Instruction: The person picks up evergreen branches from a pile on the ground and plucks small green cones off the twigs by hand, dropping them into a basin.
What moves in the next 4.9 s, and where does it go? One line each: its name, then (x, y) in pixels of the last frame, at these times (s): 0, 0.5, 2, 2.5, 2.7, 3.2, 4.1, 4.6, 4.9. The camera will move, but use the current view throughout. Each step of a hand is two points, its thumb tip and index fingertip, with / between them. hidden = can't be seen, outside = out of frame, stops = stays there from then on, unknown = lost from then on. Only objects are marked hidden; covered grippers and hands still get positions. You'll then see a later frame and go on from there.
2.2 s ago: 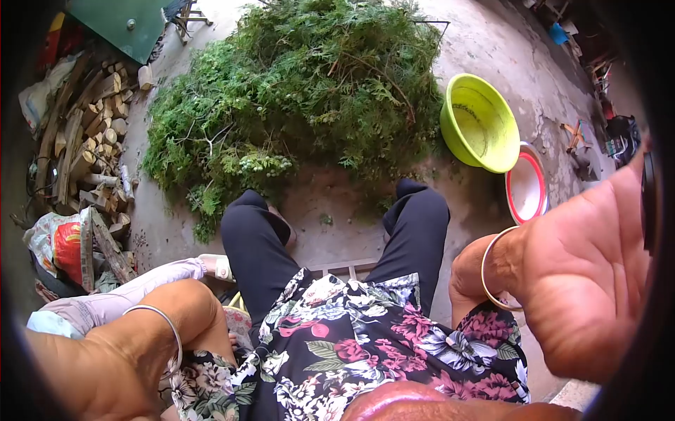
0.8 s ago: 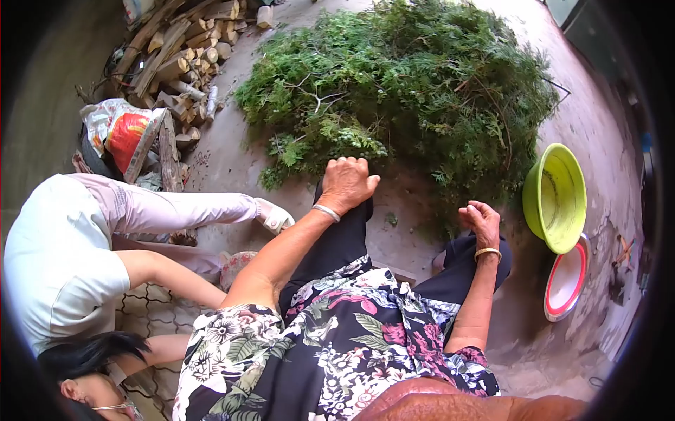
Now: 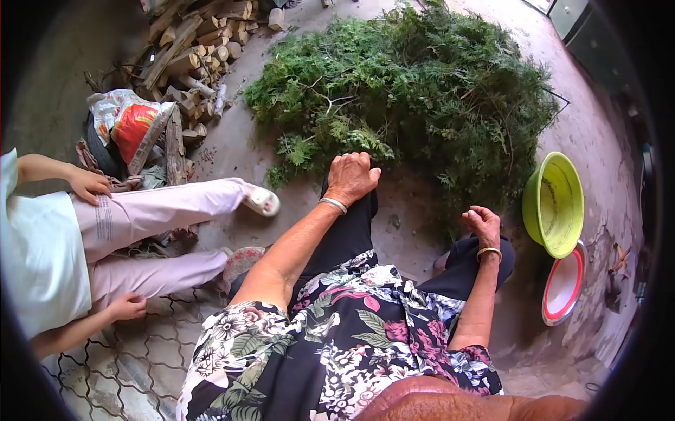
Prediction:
forked evergreen branch: (498, 118) (498, 118) (498, 118) (498, 118) (498, 118) (498, 118) (450, 97) (422, 122) (420, 124)
left hand: (377, 170)/(362, 167) (373, 217)/(368, 199) (388, 220)/(387, 209) (420, 176)/(418, 161) (432, 166)/(426, 159) (500, 126)/(501, 124) (458, 95)/(458, 101) (426, 123)/(427, 129) (423, 127)/(425, 134)
right hand: (470, 212)/(470, 207) (422, 263)/(425, 249) (526, 204)/(522, 208) (515, 177)/(516, 183) (508, 175)/(503, 176) (502, 176)/(505, 177) (489, 187)/(493, 185) unknown

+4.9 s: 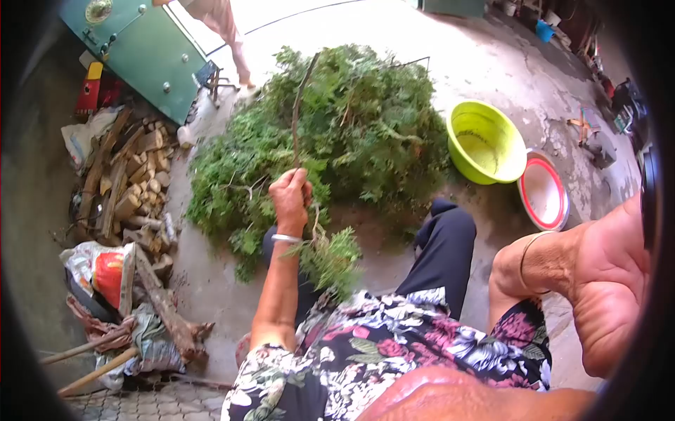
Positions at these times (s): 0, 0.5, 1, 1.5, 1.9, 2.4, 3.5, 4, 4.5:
forked evergreen branch: (298, 168) (299, 167) (307, 151) (279, 152) (266, 189) (256, 180) (278, 205) (278, 199) (290, 199)
left hand: (301, 170)/(306, 174) (303, 173)/(306, 183) (307, 149)/(314, 154) (270, 153)/(286, 158) (248, 192)/(266, 188) (242, 183)/(261, 181) (263, 204)/(280, 215) (265, 203)/(281, 205) (280, 204)/(298, 210)

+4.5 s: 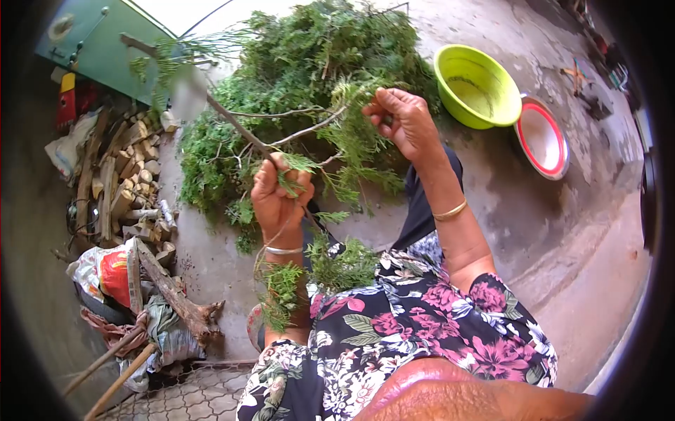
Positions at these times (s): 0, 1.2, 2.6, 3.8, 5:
forked evergreen branch: (269, 156) (283, 162) (302, 154) (284, 157) (336, 149)
left hand: (260, 163)/(280, 167) (270, 172)/(290, 177) (291, 165)/(310, 167) (272, 164)/(293, 169) (337, 157)/(344, 165)
right hand: (381, 90)/(376, 98) (386, 90)/(383, 107) (420, 83)/(412, 82) (381, 101)/(380, 98) (401, 71)/(399, 70)

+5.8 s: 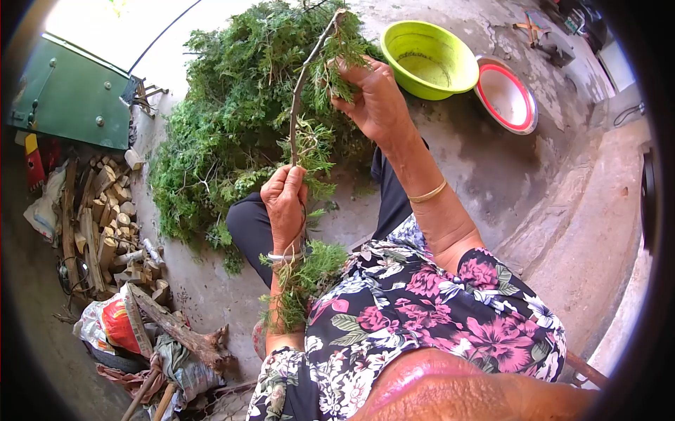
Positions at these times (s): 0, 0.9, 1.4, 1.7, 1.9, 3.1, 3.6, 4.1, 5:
forked evergreen branch: (294, 158) (299, 156) (292, 151) (281, 159) (277, 162) (290, 166) (290, 168) (290, 168) (205, 171)
handful of small green cones: (349, 89) (344, 95) (332, 129) (417, 59) hidden hidden hidden hidden hidden
handful of small green cones: hidden hidden hidden hidden hidden hidden (363, 82) (365, 82) (333, 174)
left hand: (297, 168)/(305, 175) (302, 164)/(310, 172) (298, 160)/(306, 166) (286, 167)/(294, 173) (281, 169)/(291, 175) (291, 173)/(300, 178) (292, 176)/(301, 182) (292, 177)/(300, 182) (199, 175)/(209, 175)
right hand: (344, 56)/(333, 59) (334, 65)/(326, 75) (321, 111)/(314, 115) (429, 46)/(408, 48) (452, 24)/(445, 31) (354, 61)/(346, 61) (358, 50)/(353, 61) (353, 58)/(350, 61) (313, 162)/(313, 171)

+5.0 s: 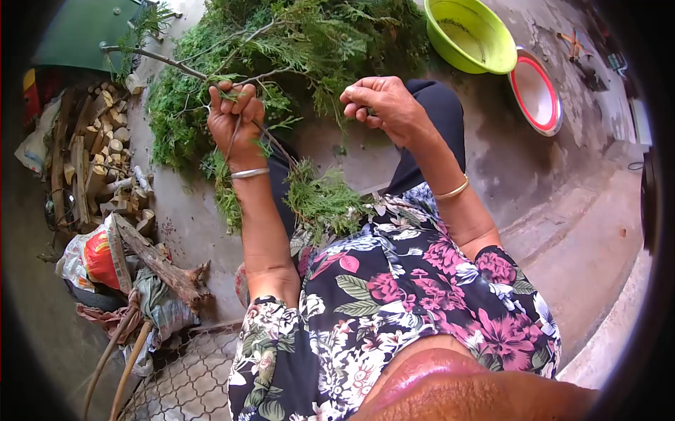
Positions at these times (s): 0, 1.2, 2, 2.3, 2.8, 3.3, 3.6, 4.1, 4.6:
forked evergreen branch: (216, 84) (222, 87) (228, 92) (222, 79) (204, 55) (204, 60) (209, 61) (219, 66) (223, 67)
handful of small green cones: (369, 111) hidden hidden hidden (401, 93) (404, 77) (406, 65) (410, 42) (396, 58)
left hand: (209, 88)/(221, 88) (223, 104)/(222, 98) (213, 95)/(230, 75) (209, 84)/(228, 66) (191, 60)/(213, 33) (173, 69)/(195, 34) (181, 73)/(211, 35) (194, 75)/(231, 43) (201, 71)/(229, 48)
right hand: (349, 92)/(346, 103) (403, 32)/(396, 36) (372, 121)/(366, 111) (364, 118)/(355, 111) (392, 74)/(378, 72) (393, 32)/(386, 34) (413, 26)/(396, 23) (402, 12)/(393, 23) (398, 37)/(384, 33)

